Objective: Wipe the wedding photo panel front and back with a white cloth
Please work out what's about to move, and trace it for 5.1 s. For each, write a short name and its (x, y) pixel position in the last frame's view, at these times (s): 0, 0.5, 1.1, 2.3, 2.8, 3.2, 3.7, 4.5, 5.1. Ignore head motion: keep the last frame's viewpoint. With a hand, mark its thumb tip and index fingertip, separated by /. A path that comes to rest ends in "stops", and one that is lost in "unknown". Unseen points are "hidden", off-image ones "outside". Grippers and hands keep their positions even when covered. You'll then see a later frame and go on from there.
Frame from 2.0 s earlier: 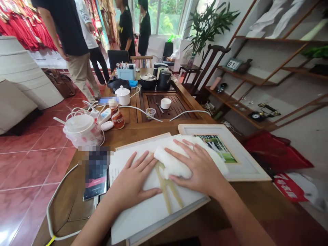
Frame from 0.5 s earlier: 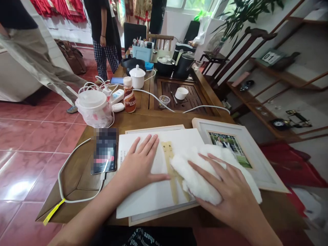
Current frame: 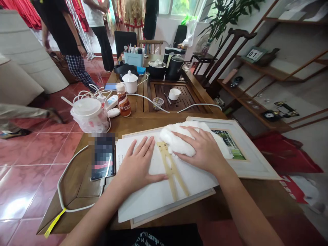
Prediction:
white cloth: (194, 141) (209, 170) (199, 150) (208, 172) (190, 152) (199, 172) (194, 159) (198, 160) (195, 153)
right hand: (176, 152)/(174, 133) (192, 188)/(188, 161) (180, 165)/(179, 142) (192, 189)/(187, 163) (175, 170)/(171, 150) (184, 197)/(175, 170) (175, 179)/(169, 156) (177, 179)/(173, 155) (176, 171)/(173, 148)

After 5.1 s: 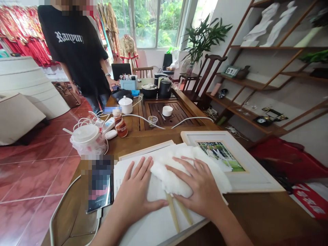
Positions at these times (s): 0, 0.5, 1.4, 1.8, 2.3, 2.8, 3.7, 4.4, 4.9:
white cloth: (190, 171) (202, 194) (198, 190) (189, 176) (196, 184) (200, 193) (201, 195) (197, 187) (187, 170)
right hand: (174, 193)/(168, 168) (187, 222)/(177, 191) (181, 214)/(173, 185) (172, 198)/(168, 172) (179, 208)/(172, 180) (182, 219)/(174, 188) (184, 221)/(177, 191) (180, 212)/(173, 183) (171, 190)/(166, 166)

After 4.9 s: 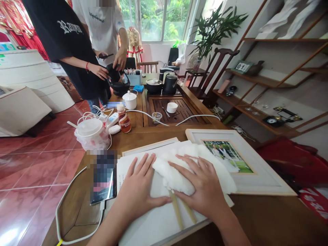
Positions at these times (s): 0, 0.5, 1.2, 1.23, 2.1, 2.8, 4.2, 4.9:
white cloth: (193, 168) (205, 189) (206, 191) (208, 193) (207, 192) (208, 193) (195, 176) (195, 175)
right hand: (174, 187)/(170, 163) (185, 212)/(178, 182) (185, 214)/(178, 183) (186, 217)/(179, 184) (184, 215)/(178, 183) (184, 217)/(178, 186) (175, 195)/(171, 168) (175, 192)/(170, 167)

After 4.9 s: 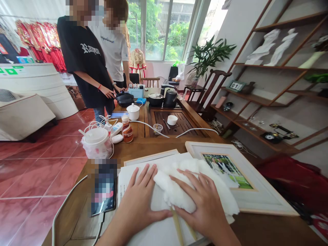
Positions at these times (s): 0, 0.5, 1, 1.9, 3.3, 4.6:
white cloth: (195, 187) (206, 206) (193, 185) (197, 190) (193, 184) (199, 196)
right hand: (175, 203)/(171, 177) (185, 229)/(179, 197) (175, 204)/(171, 178) (178, 207)/(173, 181) (174, 196)/(170, 172) (184, 221)/(175, 187)

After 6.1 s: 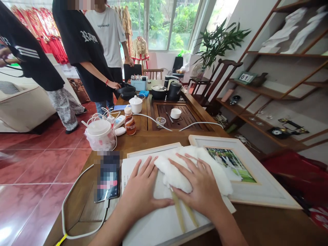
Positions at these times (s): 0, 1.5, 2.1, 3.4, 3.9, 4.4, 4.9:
white cloth: (192, 172) (201, 184) (211, 197) (197, 176) (205, 190) (203, 187) (197, 178)
left hand: (174, 206)/(163, 168) (174, 205)/(164, 162) (174, 205)/(163, 161) (175, 205)/(164, 169) (173, 205)/(164, 163) (174, 206)/(164, 163) (175, 207)/(164, 166)
right hand: (176, 185)/(171, 161) (183, 201)/(177, 173) (191, 217)/(183, 186) (178, 189)/(174, 165) (186, 208)/(180, 179) (183, 204)/(178, 176) (178, 194)/(174, 168)

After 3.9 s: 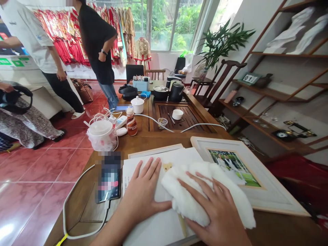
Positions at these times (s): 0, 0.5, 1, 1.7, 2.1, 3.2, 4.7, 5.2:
white cloth: (206, 193) (203, 189) (197, 180) (207, 198) (196, 178) (198, 182) (201, 188) (206, 198)
right hand: (186, 210)/(180, 181) (183, 206)/(179, 177) (178, 195)/(174, 170) (190, 217)/(182, 187) (177, 191)/(173, 167) (179, 196)/(174, 170) (183, 206)/(177, 177) (189, 219)/(181, 188)

